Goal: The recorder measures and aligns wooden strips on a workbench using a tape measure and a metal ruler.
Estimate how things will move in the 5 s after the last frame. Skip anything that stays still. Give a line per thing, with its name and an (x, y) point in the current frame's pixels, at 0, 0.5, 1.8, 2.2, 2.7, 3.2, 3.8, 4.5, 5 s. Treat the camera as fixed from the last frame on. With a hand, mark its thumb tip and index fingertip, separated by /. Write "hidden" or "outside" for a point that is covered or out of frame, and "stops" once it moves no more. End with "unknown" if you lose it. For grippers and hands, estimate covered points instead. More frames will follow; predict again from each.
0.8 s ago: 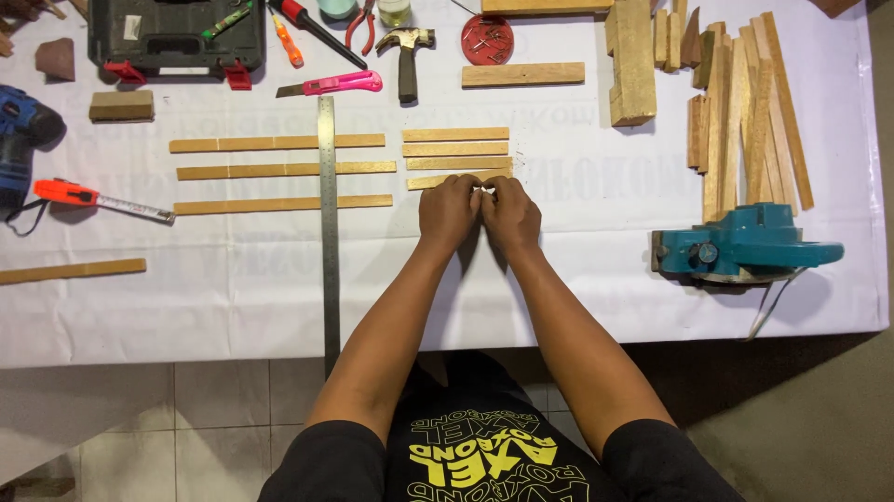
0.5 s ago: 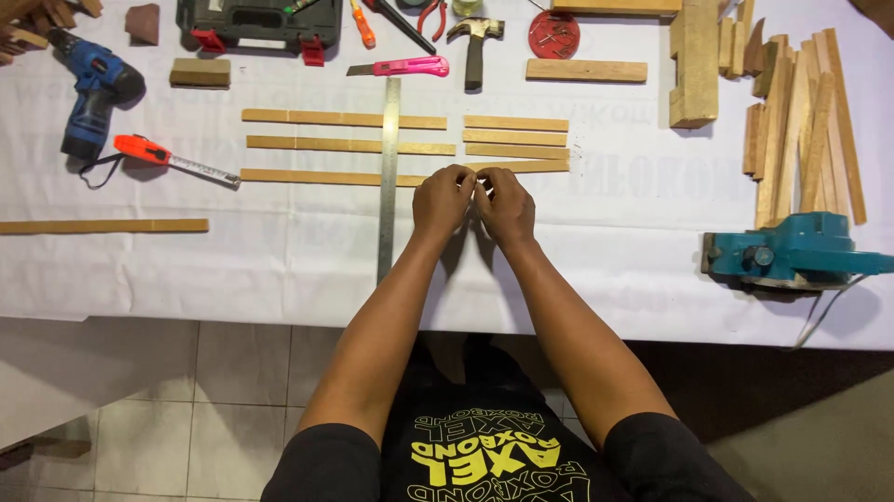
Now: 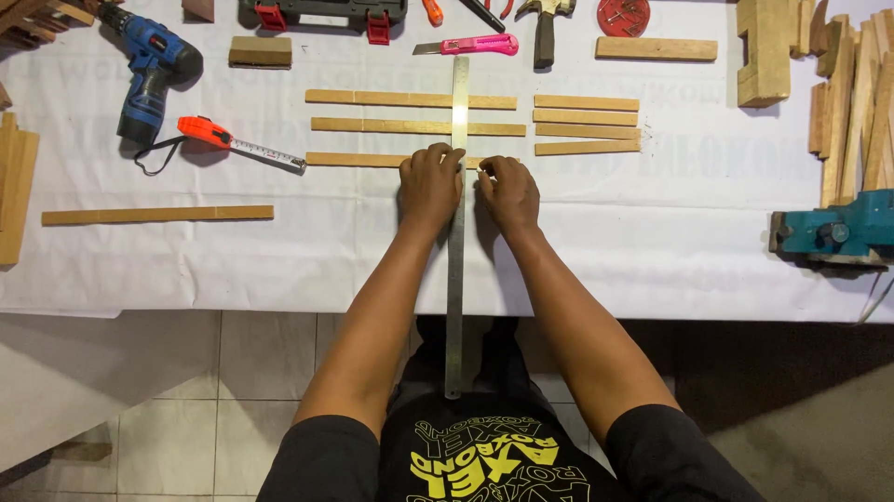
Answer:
long metal ruler: (457, 227) (457, 227) (457, 227) (457, 227) (447, 231) (406, 224) (403, 231) stops
small white chalk piece: (482, 172) (473, 163) (475, 174) (467, 187) (453, 197) (409, 194) (408, 202) (405, 204) (413, 202)
left hand: (459, 178)/(461, 151) (457, 182)/(461, 157) (465, 185)/(463, 156) (461, 201)/(452, 174) (443, 210)/(438, 181) (404, 205)/(400, 175) (404, 209)/(398, 182) (400, 211)/(395, 177) (397, 205)/(391, 177)
right hand: (482, 173)/(486, 166) (473, 164)/(476, 158) (477, 175)/(482, 169) (469, 190)/(473, 187) (454, 196)/(455, 195) (410, 196)/(412, 194) (405, 202)/(408, 199) (403, 204)/(405, 204) (412, 201)/(415, 201)

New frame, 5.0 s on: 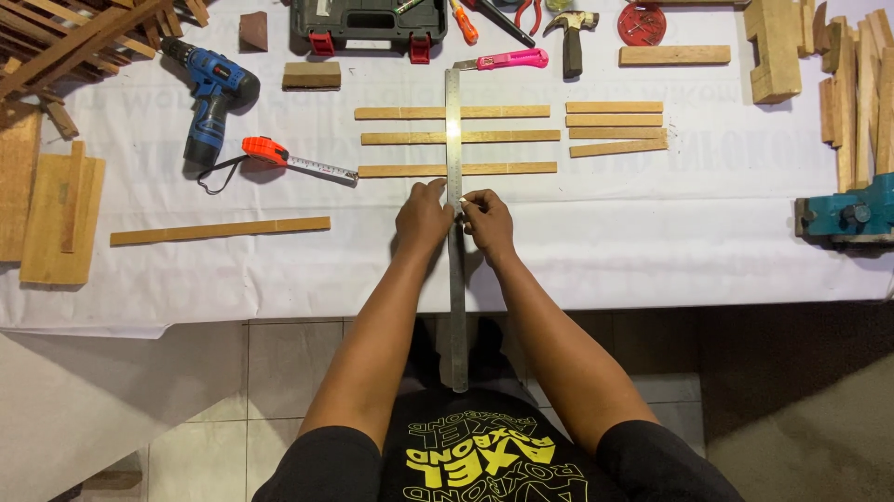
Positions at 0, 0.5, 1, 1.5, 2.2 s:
long wooden strip: (458, 169) (463, 168) (463, 164) (465, 153) (465, 150)
small white chalk piece: (464, 202) (475, 192) (476, 191) (479, 184) (472, 181)
left hand: (448, 206)/(441, 180) (440, 198)/(411, 164) (440, 198)/(412, 160) (441, 189)/(412, 149) (457, 189)/(439, 162)
right hand: (463, 201)/(465, 201) (476, 195)/(481, 190) (476, 194)/(481, 189) (478, 189)/(482, 183) (473, 184)/(476, 181)

